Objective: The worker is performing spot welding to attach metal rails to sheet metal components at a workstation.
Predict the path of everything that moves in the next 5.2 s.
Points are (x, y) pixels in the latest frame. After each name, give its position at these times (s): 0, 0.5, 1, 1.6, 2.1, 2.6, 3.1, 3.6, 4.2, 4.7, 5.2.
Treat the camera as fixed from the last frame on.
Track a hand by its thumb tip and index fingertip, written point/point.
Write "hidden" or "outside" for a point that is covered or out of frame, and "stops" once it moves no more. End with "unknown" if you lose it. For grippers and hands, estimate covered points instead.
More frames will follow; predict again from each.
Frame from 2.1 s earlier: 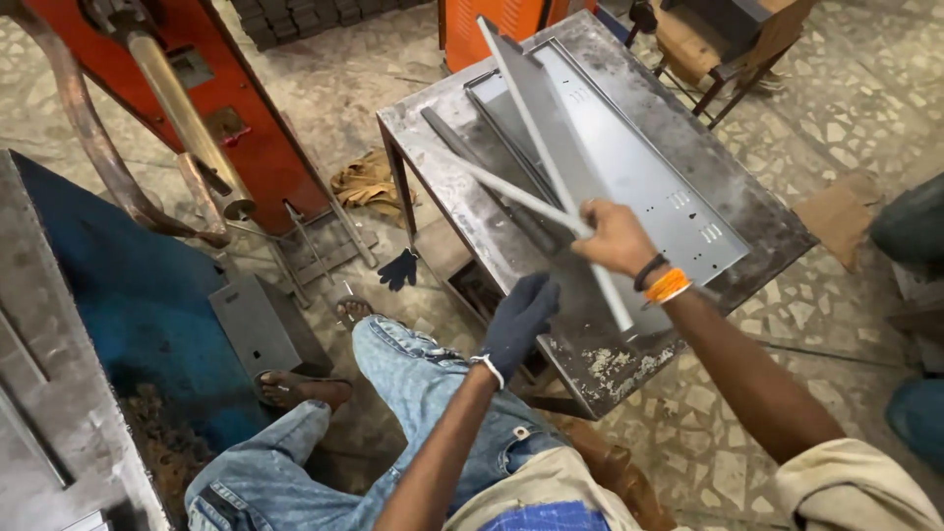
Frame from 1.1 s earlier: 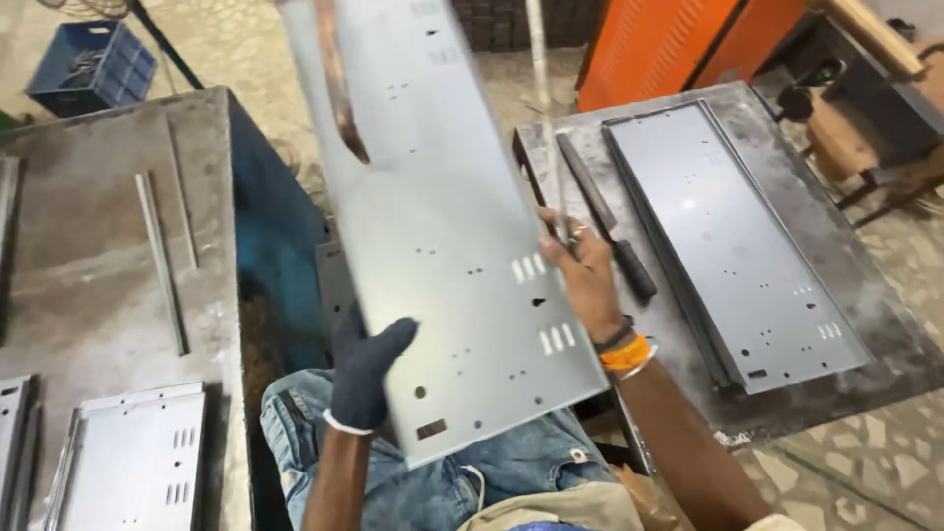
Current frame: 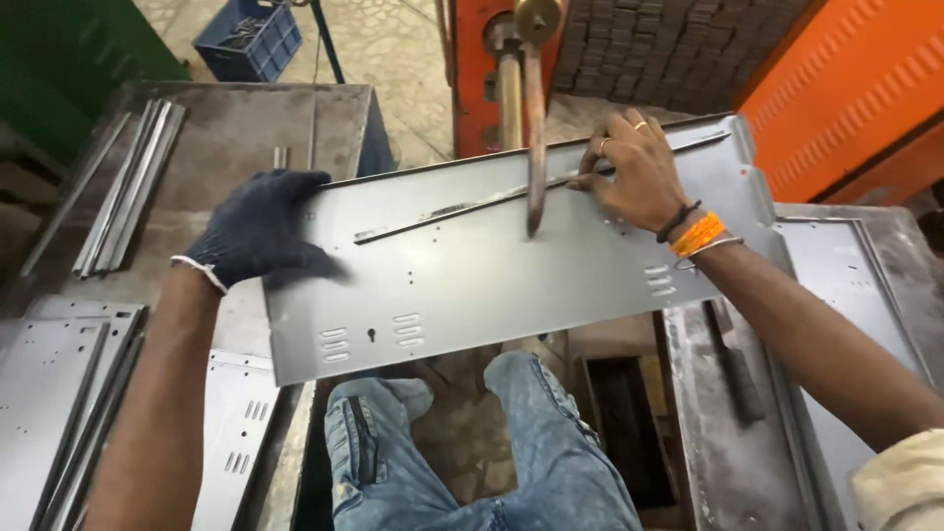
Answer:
long metal spacer bar: (538, 187) (519, 153) (540, 155) (551, 153) (552, 159) (556, 159) (552, 152) (552, 154) (546, 156) (538, 159) (513, 161)
thin metal rail: hidden hidden hidden (270, 228) (261, 230) (273, 259) (286, 227) (274, 255) (311, 255) (489, 184) (498, 171)
thin metal rail: hidden hidden hidden hidden hidden (290, 258) (268, 224) (271, 264) (276, 333) stops
left hand: (342, 276)/(325, 180) (334, 182)/(332, 188) (232, 220)/(224, 218) (278, 307)/(273, 310) (256, 305)/(243, 310) (262, 295)/(250, 302) (305, 306)/(295, 307) (288, 324)/(287, 326) (103, 336)/(108, 329) (375, 210)/(355, 197) (321, 183)/(315, 180)
right hand: (578, 182)/(593, 167) (560, 151)/(578, 149) (615, 176)/(630, 181) (623, 201)/(636, 201) (621, 195)/(638, 200) (619, 197)/(637, 206) (618, 195)/(634, 201) (619, 193)/(636, 196) (599, 156)/(618, 151) (588, 148)/(611, 150) (592, 159)/(607, 155)

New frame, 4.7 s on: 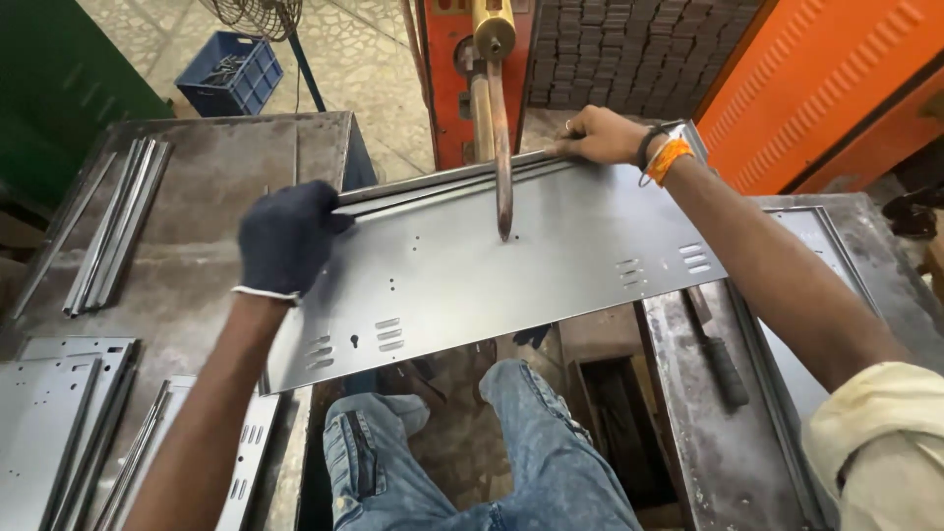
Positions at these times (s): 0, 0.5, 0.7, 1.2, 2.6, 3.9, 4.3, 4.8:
gray vented sheet metal panel: (494, 258) (488, 254) (484, 252) (486, 252) (485, 250) (493, 257) (506, 324) (511, 333)
long metal spacer bar: (501, 165) (479, 169) (473, 169) (476, 167) (477, 168) (498, 161) (509, 224) (505, 235)
thin metal rail: (457, 192) (467, 180) (462, 181) (460, 179) (467, 178) (495, 169) (507, 230) (503, 241)
left hand: (351, 222)/(331, 211) (300, 202)/(293, 200) (299, 202)/(293, 196) (293, 204)/(303, 195) (315, 196)/(308, 169) (325, 191)/(317, 182) (324, 244)/(321, 235) (326, 252)/(323, 241)
right hand: (549, 153)/(572, 154) (553, 162)/(567, 158) (547, 163)/(561, 155) (540, 164)/(560, 155) (539, 163)/(558, 156) (637, 148)/(652, 150) (669, 205)/(674, 208) (671, 211)/(676, 212)

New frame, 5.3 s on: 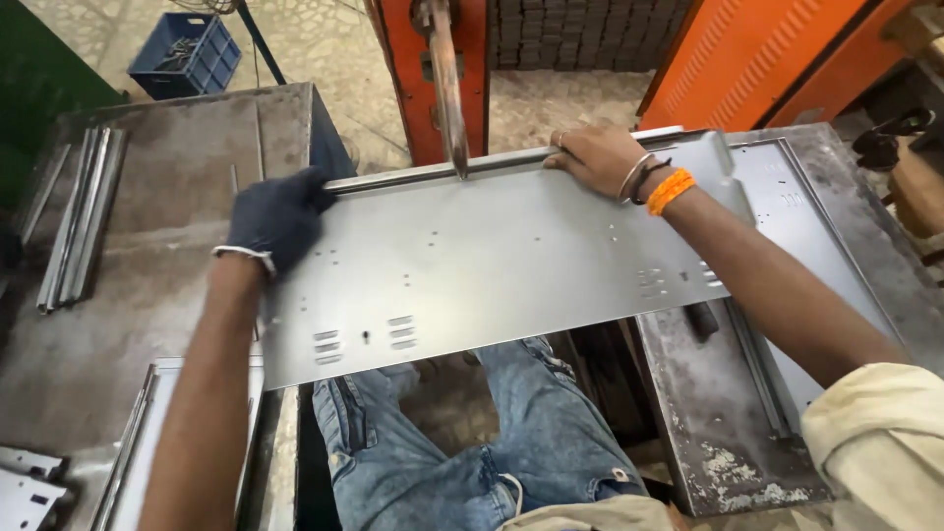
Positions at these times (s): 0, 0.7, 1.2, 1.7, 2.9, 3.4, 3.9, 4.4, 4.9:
gray vented sheet metal panel: (501, 254) (568, 247) (631, 237) (622, 226) (392, 293) (374, 295) (300, 312) (314, 333) (399, 398)
long metal spacer bar: (494, 159) (551, 156) (611, 143) (614, 129) (370, 198) (358, 189) (294, 207) (300, 236) (400, 316)
thin metal rail: (494, 168) (551, 164) (611, 151) (608, 140) (391, 199) (358, 197) (294, 214) (300, 245) (400, 324)
left hand: (326, 197)/(323, 187) (381, 189)/(381, 183) (425, 132)/(411, 100) (433, 151)/(426, 142) (424, 188)/(406, 187) (425, 185)/(405, 189) (349, 205)/(329, 206) (358, 232)/(336, 238) (442, 315)/(416, 315)
right hand: (557, 158)/(576, 155) (587, 159)/(613, 159) (643, 148)/(681, 149) (626, 141)/(658, 138) (508, 156)/(528, 157) (509, 160)/(517, 155) (508, 162)/(500, 163) (507, 178)/(500, 179) (516, 306)/(508, 265)

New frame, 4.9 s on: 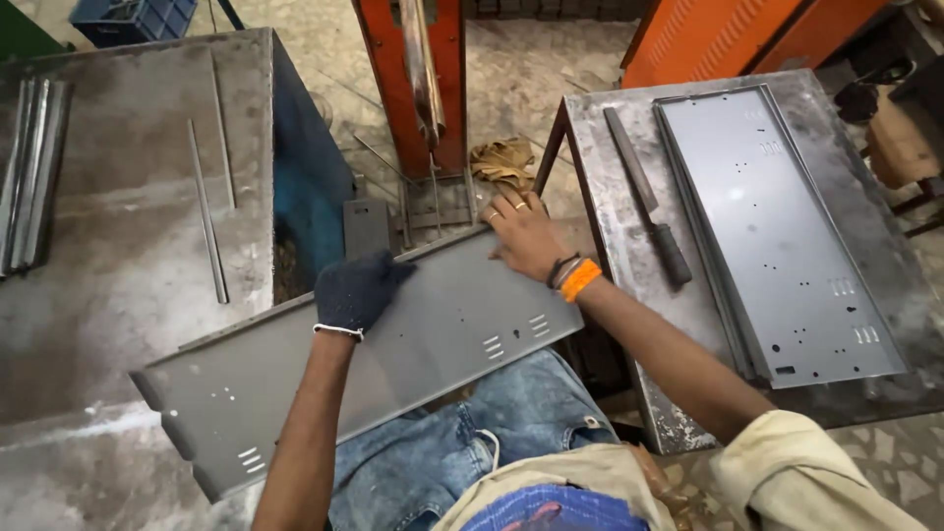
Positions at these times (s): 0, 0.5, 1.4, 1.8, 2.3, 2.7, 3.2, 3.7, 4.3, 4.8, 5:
gray vented sheet metal panel: (369, 354) (371, 359) (353, 376) (219, 457) (166, 382) stops
gray vented sheet metal panel: (770, 229) (770, 229) (770, 229) (770, 229) (770, 229) (770, 229) (770, 229) (748, 215) (623, 200) (455, 175) (439, 178)
long metal spacer bar: (369, 273) (376, 288) (651, 270) (420, 281) (340, 324) (516, 226) (733, 265) (713, 200) (749, 145) (553, 69) (566, 91)
thin metal rail: (369, 280) (376, 295) (341, 296) (152, 424) (107, 403) stops
left hand: (413, 271)/(386, 272) (422, 299)/(392, 281) (358, 295)/(341, 296) (168, 386)/(166, 403) (147, 401)/(149, 386) (536, 270)/(535, 245) (628, 280)/(628, 275) (730, 289)/(713, 271) (598, 267)/(595, 235) (429, 283)/(415, 252) (367, 264)/(359, 237)
right hand: (489, 260)/(480, 218) (499, 252)/(492, 237) (674, 281)/(677, 282) (458, 290)/(467, 297) (386, 330)/(396, 332) (554, 275)/(569, 271) (734, 279)/(752, 272) (745, 248)/(763, 242) (749, 231)/(739, 232) (569, 205)/(563, 182) (633, 192)/(618, 189)

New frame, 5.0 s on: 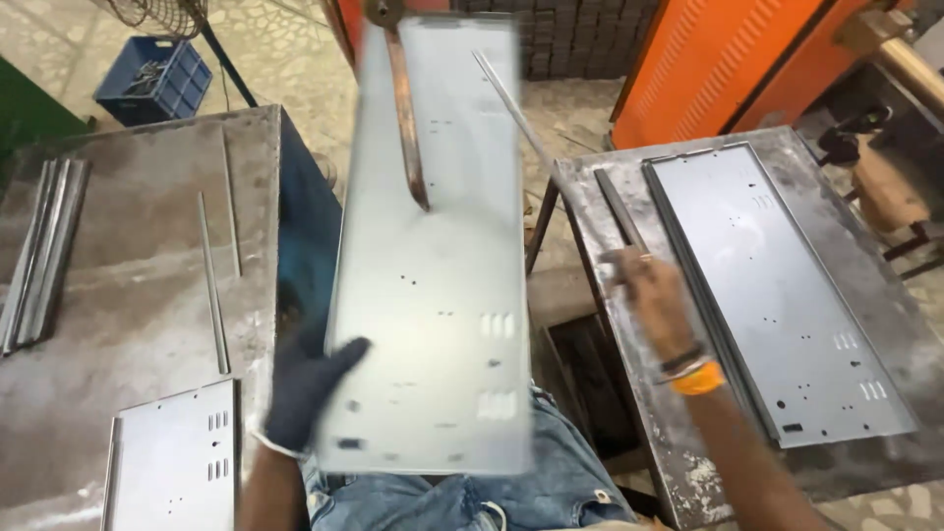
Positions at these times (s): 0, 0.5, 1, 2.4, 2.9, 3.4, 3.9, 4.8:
gray vented sheet metal panel: (435, 251) (422, 228) (440, 230) (448, 221) (436, 230) (439, 227) (436, 219) (440, 219)
long metal spacer bar: (553, 170) (468, 155) (404, 134) (418, 132) (419, 133) (415, 129) (390, 135) (393, 135)
thin metal rail: (214, 283) (214, 283) (214, 283) (125, 308) (291, 243) (415, 141) (389, 149) (392, 148)
left hand: (364, 344)/(357, 316) (269, 270)/(228, 202) (234, 200)/(233, 194) (143, 465)/(152, 446) (74, 332)/(92, 322) (273, 182)/(259, 176) (205, 193)/(208, 183) (193, 183)/(191, 156)
right hand: (623, 262)/(609, 259) (504, 155)/(511, 144) (456, 120)/(472, 114) (469, 125)/(477, 118) (461, 121)/(470, 112) (462, 128)/(467, 116) (456, 127)/(462, 115) (445, 130)/(459, 118)

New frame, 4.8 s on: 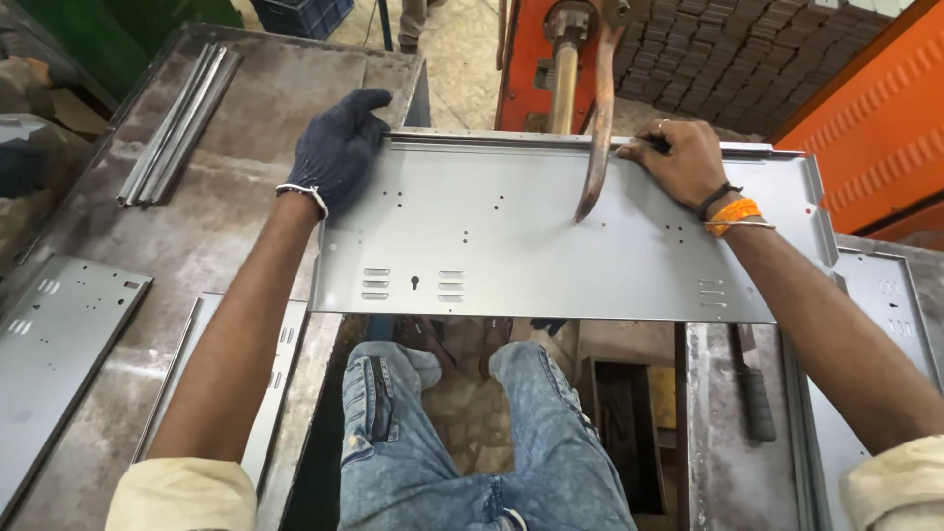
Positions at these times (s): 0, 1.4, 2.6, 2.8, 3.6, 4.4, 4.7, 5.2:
gray vented sheet metal panel: (568, 232) (576, 244) (562, 311) (568, 308) (671, 319) (754, 328) (749, 320) (511, 312)
long metal spacer bar: (575, 139) (589, 143) (581, 210) (585, 206) (712, 225) (768, 225) (780, 219) (525, 209)
thin metal rail: (561, 149) (591, 151) (582, 218) (586, 214) (706, 231) (763, 234) (774, 227) (526, 218)
left hand: (378, 124)/(383, 98) (410, 136)/(405, 128) (383, 206)/(379, 199) (382, 199)/(380, 190) (511, 201)/(505, 196) (558, 150)/(560, 124) (561, 167)/(571, 139) (359, 217)/(339, 208)
right hand: (622, 149)/(637, 141) (760, 161)/(771, 159) (756, 225)/(760, 224) (759, 229)/(770, 228) (746, 243)/(772, 241) (793, 244)/(830, 251) (789, 237)/(827, 241) (683, 218)/(699, 215)

